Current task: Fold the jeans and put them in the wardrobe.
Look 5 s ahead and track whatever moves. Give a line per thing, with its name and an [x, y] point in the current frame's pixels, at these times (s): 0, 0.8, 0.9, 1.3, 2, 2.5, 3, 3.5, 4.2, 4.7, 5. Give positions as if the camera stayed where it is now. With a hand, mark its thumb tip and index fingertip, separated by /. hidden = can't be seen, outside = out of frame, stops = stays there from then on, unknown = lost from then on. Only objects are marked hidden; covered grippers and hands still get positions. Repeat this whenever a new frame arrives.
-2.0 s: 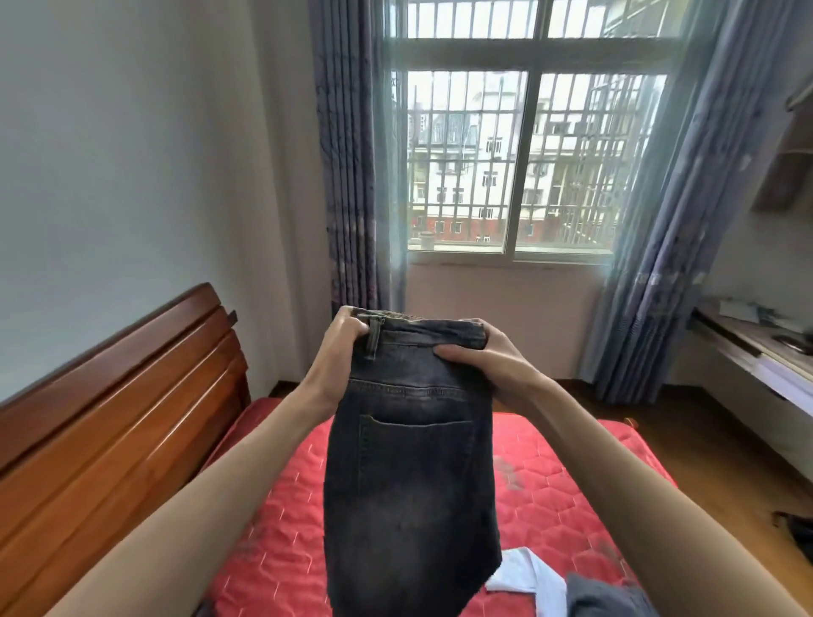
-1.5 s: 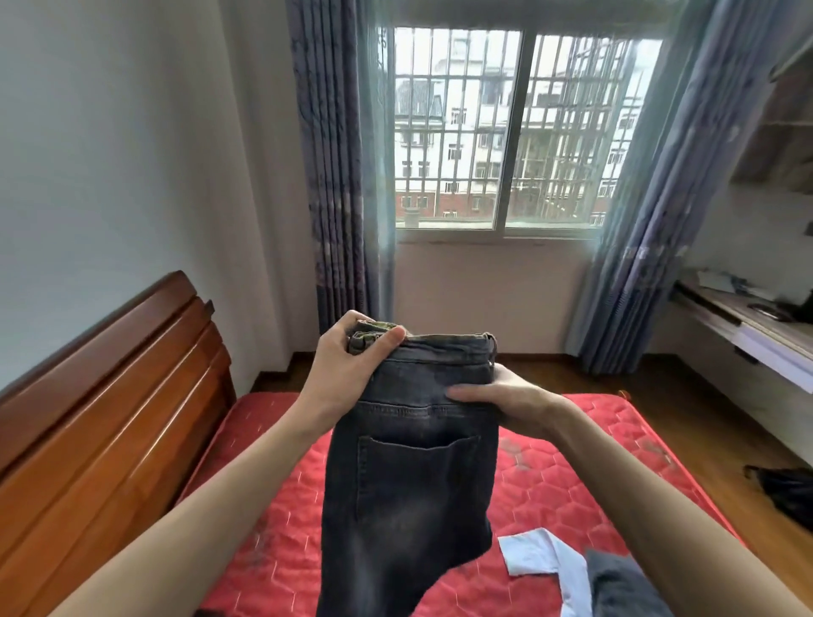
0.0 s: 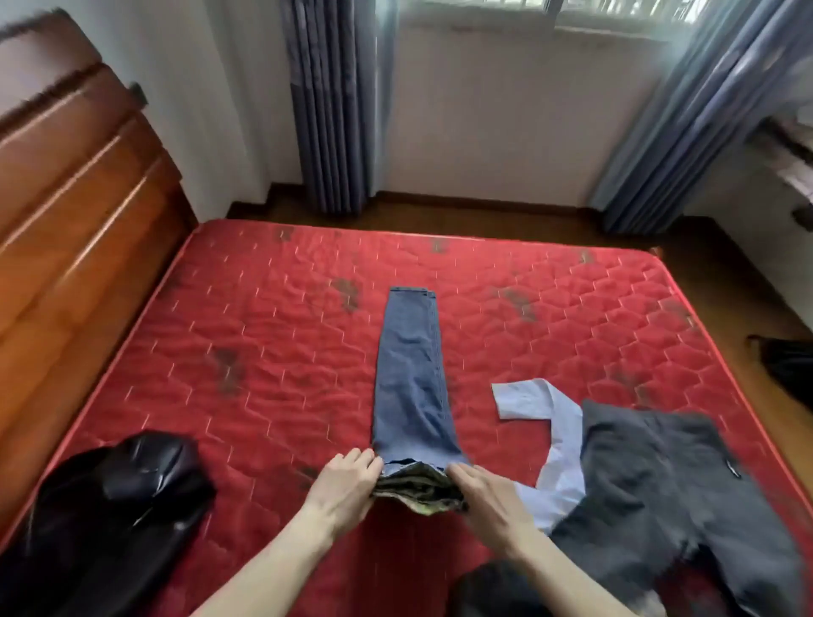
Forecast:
blue jeans: [413, 401] [412, 477] [411, 478] [413, 485] [415, 483] [407, 474] [407, 463] [408, 457] [407, 464] [403, 486] [401, 483]
left hand: [363, 529]/[370, 489] [403, 616]/[403, 571] outside/[398, 566] outside/[388, 585] outside/[394, 586] [372, 543]/[354, 588] [397, 563]/[394, 531] [409, 572]/[408, 524] [348, 595]/[378, 544] [356, 537]/[368, 523] [356, 526]/[360, 522]
right hand: [457, 516]/[452, 488] [411, 608]/[412, 575] [408, 613]/[411, 571] outside/[431, 590] [449, 616]/[444, 605] [441, 545]/[439, 552] [439, 546]/[443, 520] [412, 560]/[423, 516] [462, 591]/[437, 550] [461, 557]/[458, 538] [438, 513]/[440, 507]

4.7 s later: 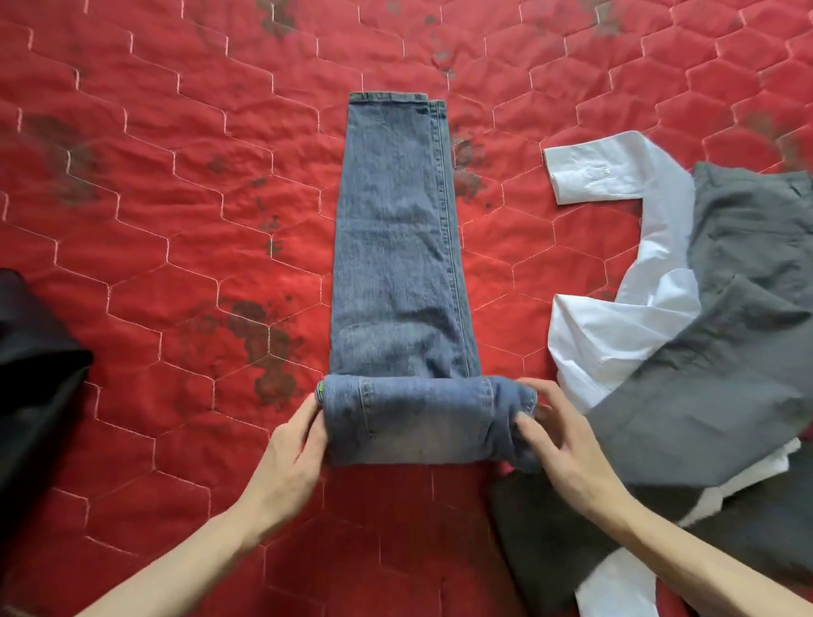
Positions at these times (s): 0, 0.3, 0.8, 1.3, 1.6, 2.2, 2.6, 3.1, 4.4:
blue jeans: [406, 318] [402, 314] [399, 301] [400, 298] [400, 305] [402, 336] [409, 370] [401, 363] [404, 354]
left hand: [330, 406]/[351, 381] [329, 389]/[341, 377] [350, 372]/[315, 360] [387, 385]/[365, 332] [368, 462]/[379, 375] [363, 472]/[394, 403] [347, 431]/[358, 388] [359, 373]/[332, 349] [352, 428]/[379, 377]
right hand: [516, 418]/[509, 390] [470, 354]/[472, 344] [465, 339]/[488, 308] [432, 382]/[447, 331] [435, 420]/[444, 357] [473, 486]/[449, 401] [487, 437]/[494, 399] [470, 339]/[474, 343] [432, 432]/[431, 356]

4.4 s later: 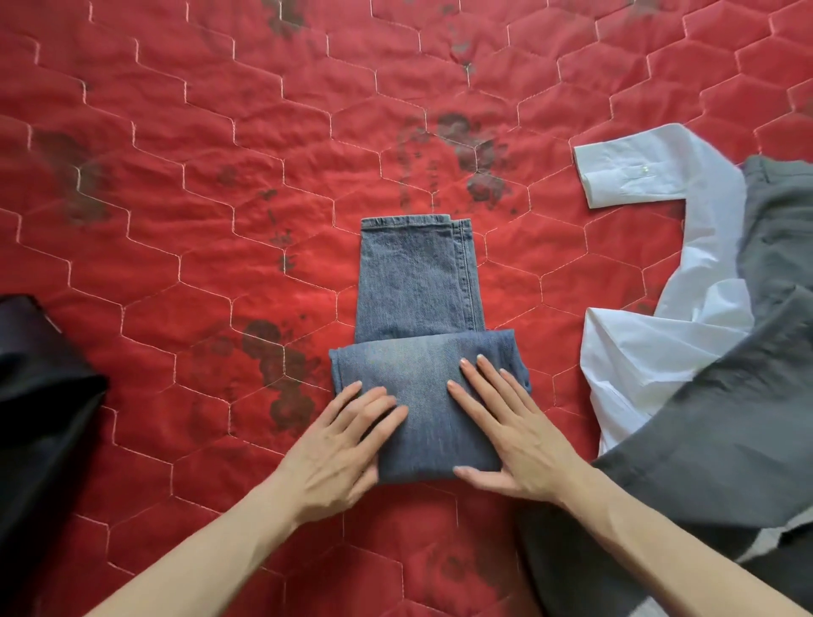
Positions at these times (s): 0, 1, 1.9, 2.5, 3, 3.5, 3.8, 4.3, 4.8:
blue jeans: [426, 375] [428, 347] [405, 303] [409, 329] [392, 390] hidden hidden hidden hidden
left hand: [372, 454]/[399, 401] [322, 355]/[329, 350] [381, 282]/[332, 301] [367, 311]/[378, 315] [266, 341]/[329, 358] unknown
right hand: [457, 459]/[454, 378] [513, 345]/[525, 307] [443, 272]/[484, 246] [448, 285]/[446, 286] [493, 294]/[453, 296] unknown

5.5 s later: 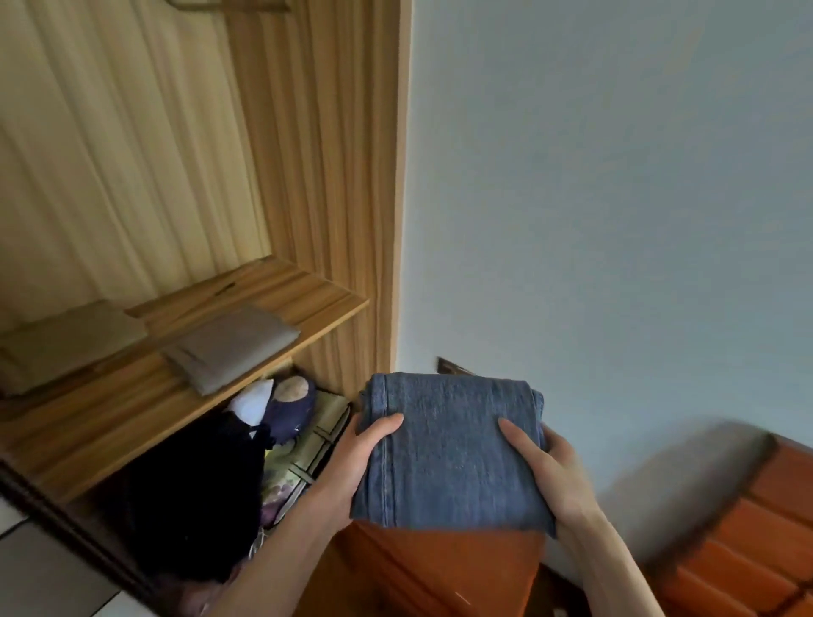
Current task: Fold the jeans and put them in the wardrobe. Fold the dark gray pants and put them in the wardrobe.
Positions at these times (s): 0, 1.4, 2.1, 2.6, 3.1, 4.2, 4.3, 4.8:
blue jeans: [451, 452] [225, 291] [231, 313] [228, 307] [234, 294] outside outside hidden
left hand: [408, 421]/[397, 408] [185, 311]/[178, 323] [196, 319]/[182, 336] [222, 328]/[203, 326] [223, 313]/[202, 308] unknown
right hand: [500, 425]/[501, 431] [246, 277]/[250, 290] [249, 295]/[261, 297] [244, 315]/[243, 305] [246, 305]/[245, 288] outside outside unknown

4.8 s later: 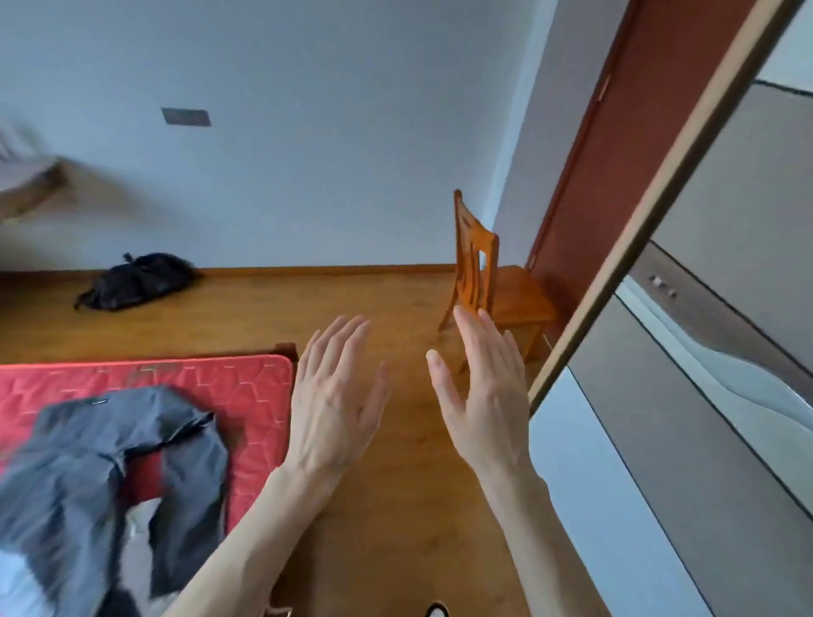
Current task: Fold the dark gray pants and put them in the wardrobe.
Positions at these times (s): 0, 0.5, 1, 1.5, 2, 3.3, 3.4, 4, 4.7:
dark gray pants: [102, 477] [102, 477] [102, 477] [102, 477] [102, 477] [74, 448] [52, 435] outside outside
left hand: [381, 361]/[366, 324] [180, 356]/[145, 338] [32, 385]/outside outside outside outside outside outside outside
right hand: [431, 351]/[455, 308] [246, 313]/[246, 275] [113, 319]/[106, 288] [2, 309]/outside outside [41, 387]/[40, 390] [28, 366]/[23, 368] outside outside

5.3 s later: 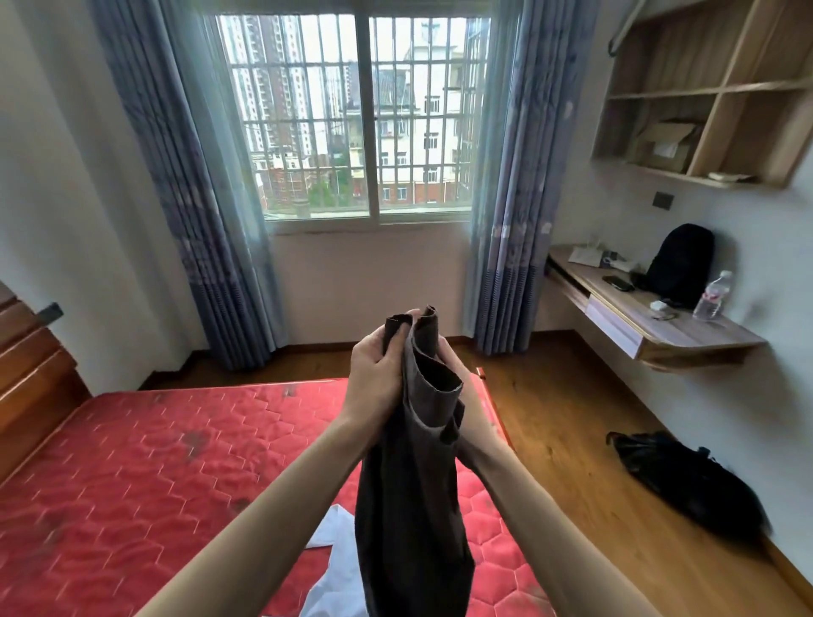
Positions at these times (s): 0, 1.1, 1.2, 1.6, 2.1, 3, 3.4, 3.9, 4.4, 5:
dark gray pants: [413, 490] [435, 436] [442, 446] [428, 419] [417, 438] [418, 456] [421, 466] [453, 474] [530, 424] [486, 476]
left hand: [410, 323]/[427, 326] [317, 297]/[309, 292] [335, 343]/[315, 313] [295, 300]/[310, 309] [320, 313]/[312, 313] [402, 330]/[409, 333] [409, 338]/[422, 332] [416, 326]/[425, 327] [466, 312]/[472, 314] [428, 360]/[431, 368]
right hand: [415, 371]/[408, 342] [541, 286]/[542, 272] [538, 298]/[557, 285] [580, 282]/[566, 300] [536, 299]/[529, 313] [440, 310]/[418, 321] [468, 335]/[453, 314] [497, 328]/[505, 311] [556, 315]/[554, 308] [514, 367]/[506, 359]

